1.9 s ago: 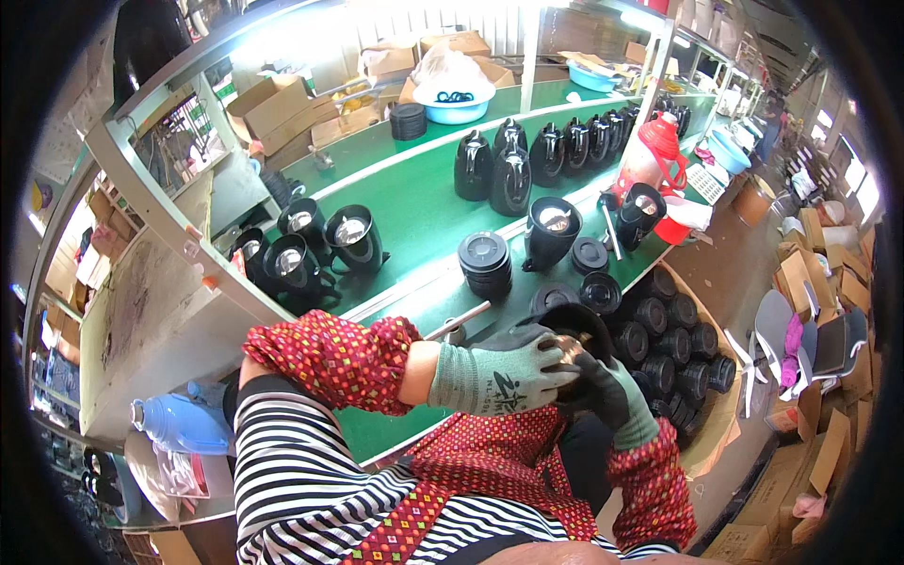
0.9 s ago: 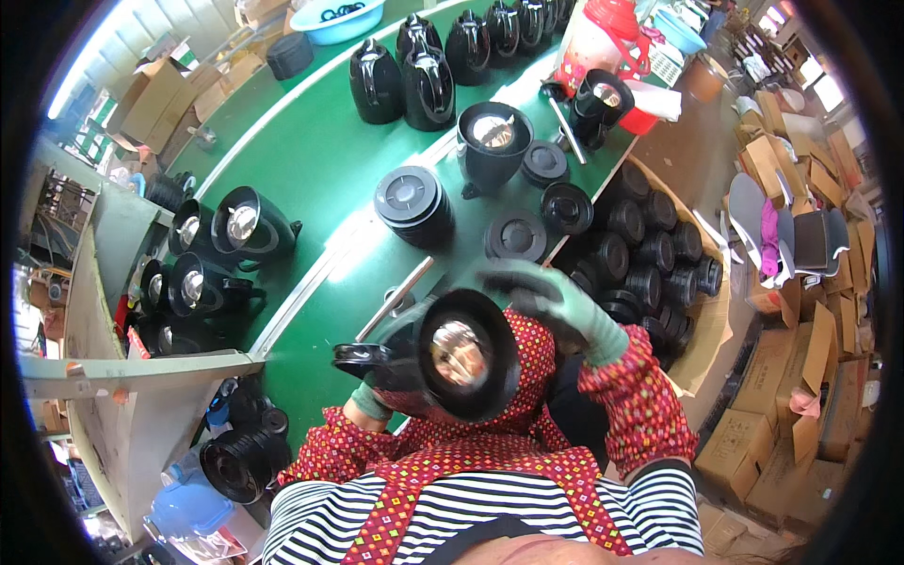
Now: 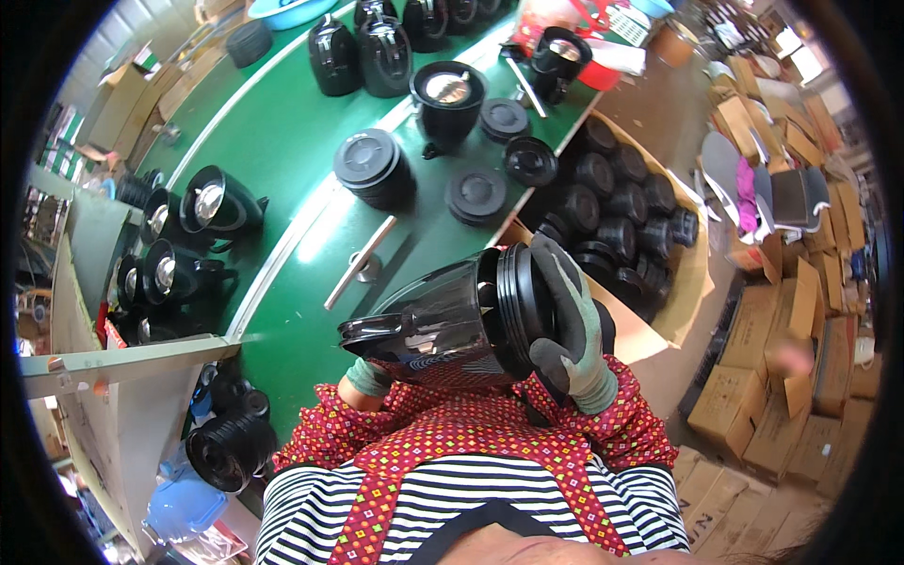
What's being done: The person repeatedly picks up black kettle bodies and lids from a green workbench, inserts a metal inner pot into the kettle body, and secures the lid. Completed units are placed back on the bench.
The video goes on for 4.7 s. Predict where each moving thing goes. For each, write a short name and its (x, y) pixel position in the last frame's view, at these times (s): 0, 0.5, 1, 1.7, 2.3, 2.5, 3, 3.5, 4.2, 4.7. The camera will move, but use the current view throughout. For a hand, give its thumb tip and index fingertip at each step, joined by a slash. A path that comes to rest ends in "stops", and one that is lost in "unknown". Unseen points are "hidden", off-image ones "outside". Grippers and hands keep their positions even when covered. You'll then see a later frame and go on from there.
black kettle body: (438, 322) (481, 356) (516, 368) (527, 385) (505, 369) (495, 372) (489, 345) (511, 351) (522, 361) (518, 359)
round black screw lid: (523, 311) (584, 368) (614, 374) (592, 361) (584, 367) (595, 403) (576, 352) (607, 369) hidden hidden
left hand: (393, 306)/(432, 295) (428, 352)/(446, 325) (442, 348)/(439, 300) (475, 376)/(500, 328) (440, 353)/(443, 299) (441, 363)/(455, 325) (423, 343)/(433, 302) (444, 336)/(469, 303) (485, 381)/(516, 287) (500, 395)/(515, 351)
right hand: (518, 353)/(537, 246) (577, 414)/(596, 306) (606, 406)/(626, 294) (612, 308)/(556, 288) (631, 329)/(553, 293) (569, 441)/(591, 340) (596, 363)/(574, 292) (586, 404)/(606, 339) (527, 392)/(538, 330) (533, 391)/(525, 350)

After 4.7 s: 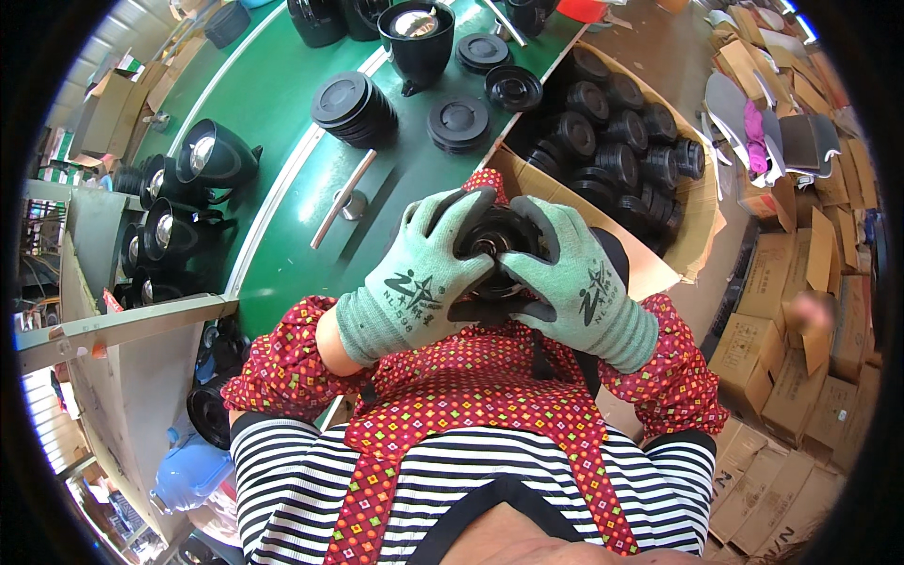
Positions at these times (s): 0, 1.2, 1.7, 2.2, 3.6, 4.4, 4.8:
black kettle body: (497, 266) (531, 305) (530, 287) (558, 247) (558, 247) (542, 278) (474, 160)
round black screw lid: hidden (527, 267) (527, 250) (556, 223) (535, 245) (545, 232) (511, 113)
metal T-handle wrench: (346, 201) (353, 197) (531, 144) (555, 172) (540, 208) (392, 213) (350, 209)
left hand: (485, 313)/(495, 259) (346, 221)/(339, 190) (502, 185)/(497, 161) (540, 178)/(539, 162) (501, 213)/(513, 202) (373, 241)/(362, 229) (422, 272)/(419, 200)
right hand: (523, 308)/(505, 257) (558, 237)/(556, 242) (540, 203)/(545, 218) (541, 191)/(532, 171) (573, 234)/(558, 182) (542, 274)/(562, 229) (556, 108)/(511, 100)

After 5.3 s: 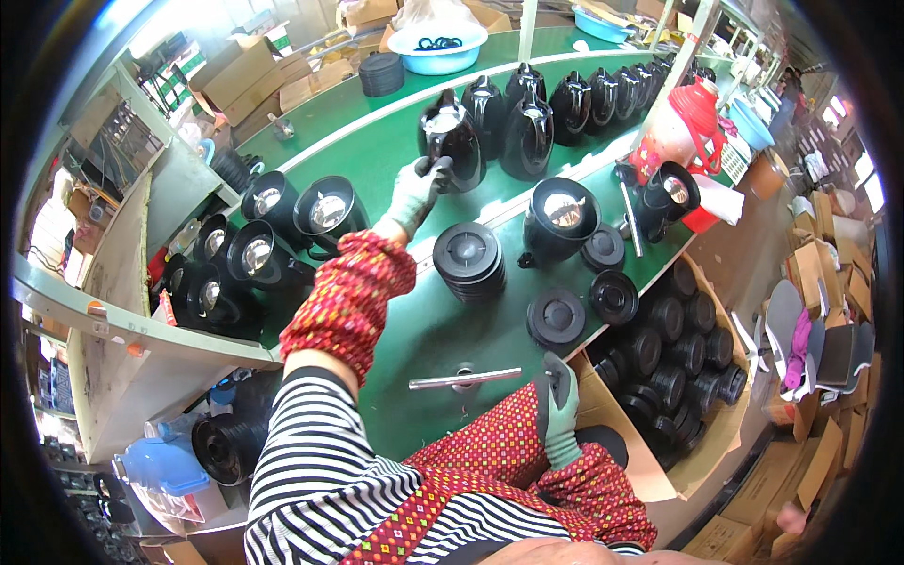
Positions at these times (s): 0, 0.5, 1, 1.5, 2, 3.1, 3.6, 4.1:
black kettle body: (452, 144) (482, 158) stops
black kettle body: (332, 215) (335, 207) (372, 258) (516, 428) hidden (494, 475) (529, 487) (532, 488)
round black screw lid: (557, 316) (557, 316) (557, 316) (557, 316) (557, 316) (565, 501) (607, 499) (607, 521)
left hand: (445, 165)/(446, 165) (407, 218)/(371, 180) (379, 296)/(368, 278) (402, 370)/(382, 318) unknown
right hand: (539, 380)/(549, 360) (557, 373)/(556, 358) (487, 354)/(504, 313) (585, 451)/(559, 408) (536, 360)/(528, 334) (523, 541)/(582, 464) (622, 520)/(627, 432) (541, 514)/(619, 478)

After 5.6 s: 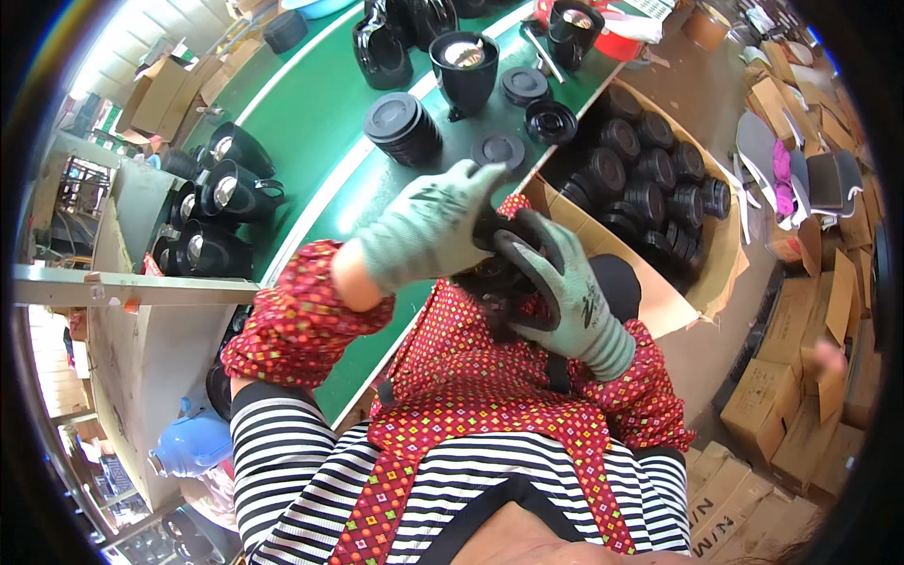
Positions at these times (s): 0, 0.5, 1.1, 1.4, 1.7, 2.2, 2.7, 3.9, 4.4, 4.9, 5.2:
black kettle body: (501, 275) (514, 271) (561, 272) (561, 318) (548, 326) (553, 319) stops
round black screw lid: hidden hidden hidden (569, 266) (551, 279) (575, 242) (551, 243) (558, 269) (546, 259) (569, 263) (591, 271)
metal T-handle wrench: (431, 227) (431, 227) (431, 227) (438, 224) (427, 236) (555, 258) (558, 255) (542, 262) (549, 256) (557, 250) (565, 249)
left hand: (477, 231)/(490, 182) (503, 330)/(527, 272) (528, 363)/(559, 352) (437, 275)/(444, 216) (412, 257)/(422, 214) (544, 228)/(542, 180) (646, 306)/(651, 274) (525, 242)/(529, 227) (557, 240)/(571, 239) (521, 245)/(550, 217) (572, 278)/(594, 237)
right hand: (514, 318)/(514, 237) (544, 325)/(523, 271) (609, 194)/(571, 202) (595, 260)/(584, 258) (577, 274)/(569, 278) (547, 222)/(536, 193) (548, 227)/(542, 252) (569, 264)/(562, 223) (579, 251)/(583, 224) (567, 239)/(561, 227) (551, 244)/(540, 232)

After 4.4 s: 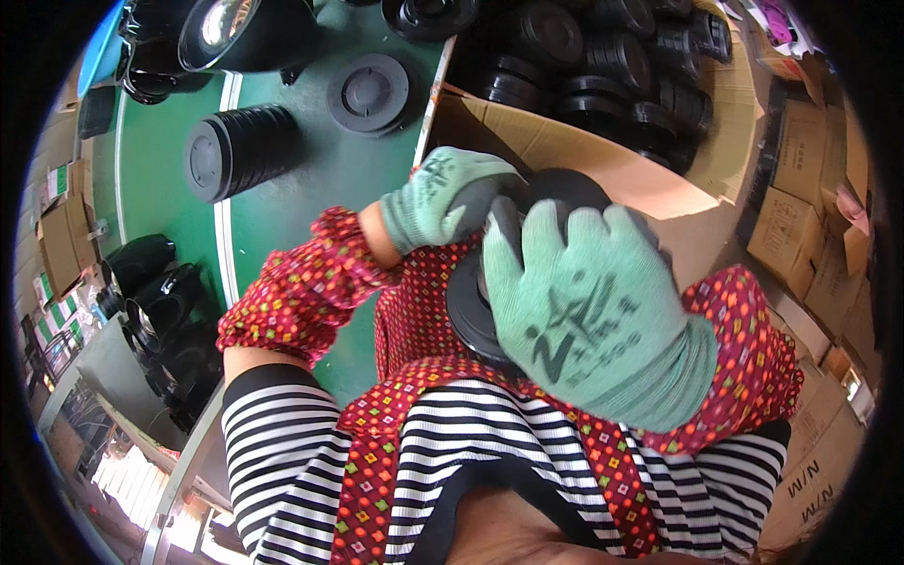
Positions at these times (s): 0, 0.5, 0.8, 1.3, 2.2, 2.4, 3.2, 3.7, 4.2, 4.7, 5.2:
black kettle body: (515, 358) (515, 358) (515, 358) (515, 358) (515, 358) (515, 358) (511, 320) (482, 312) (245, 273) (133, 110) (141, 90)
black kettle body: (137, 263) (137, 263) (137, 263) (137, 263) (137, 263) (137, 263) (137, 263) (137, 263) (137, 263) (137, 263) (111, 247)
round black screw lid: (480, 304) (517, 315) (554, 311) (515, 288) (516, 336) (521, 312) (499, 268) (534, 174) hidden hidden hidden
metal T-handle wrench: (492, 274) (490, 275) (512, 264) (523, 261) (506, 258) (516, 234) (314, 216) (309, 244) stops
left hand: (500, 211)/(523, 187) (430, 324)/(458, 279) (519, 359)/(544, 310) (504, 474)/(491, 410) (466, 274)/(446, 269) (469, 275)/(460, 258) (309, 248)/(292, 221) (428, 341)/(383, 276) (260, 376)/(256, 327) (133, 111)/(142, 108) (136, 176)/(115, 201)
right hand: (530, 279)/(531, 217) (515, 211)/(502, 183) (494, 212)/(474, 194) (510, 264)/(504, 222) (505, 294)/(488, 220) (507, 283)/(504, 213) (527, 342)/(510, 253) (618, 291)/(579, 158) (325, 66)/(290, 94) (410, 176)/(390, 146) (403, 169)/(395, 149)

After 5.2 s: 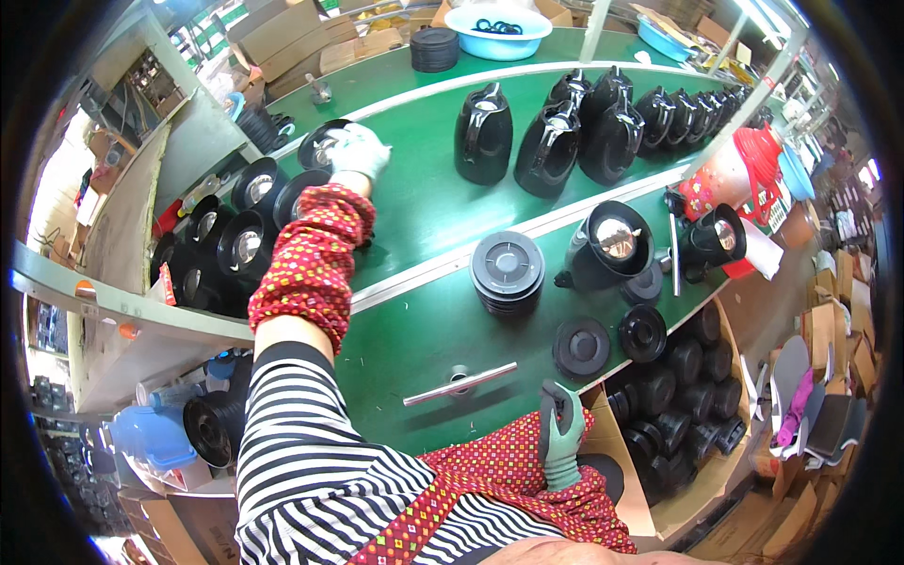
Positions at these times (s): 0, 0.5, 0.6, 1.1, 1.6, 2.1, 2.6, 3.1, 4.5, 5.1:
black kettle body: (331, 148) (396, 127) (431, 155) (547, 460) (496, 456) (451, 430) (490, 460) (500, 495) (530, 531) (542, 542)
round black screw lid: (581, 347) (581, 347) (581, 347) (581, 347) (581, 347) (581, 339) (568, 490) (579, 556) (594, 546) outside
left hand: (390, 147)/(356, 126) (396, 159)/(392, 125) (408, 203)/(409, 168) (459, 457)/(481, 436) (467, 436)/(492, 405) (448, 408)/(475, 387) (464, 416)/(492, 403) (484, 451)/(509, 434) (495, 494)/(517, 476) (501, 511)/(524, 470)
right hand: (546, 400)/(550, 385) (536, 391)/(553, 357) (538, 369)/(569, 323) (589, 472)/(590, 412) (561, 499)/(547, 432) (550, 351)/(575, 307) (548, 509)/(601, 429) outside/(614, 499) (619, 499)/(592, 465) (623, 560)/(621, 498)

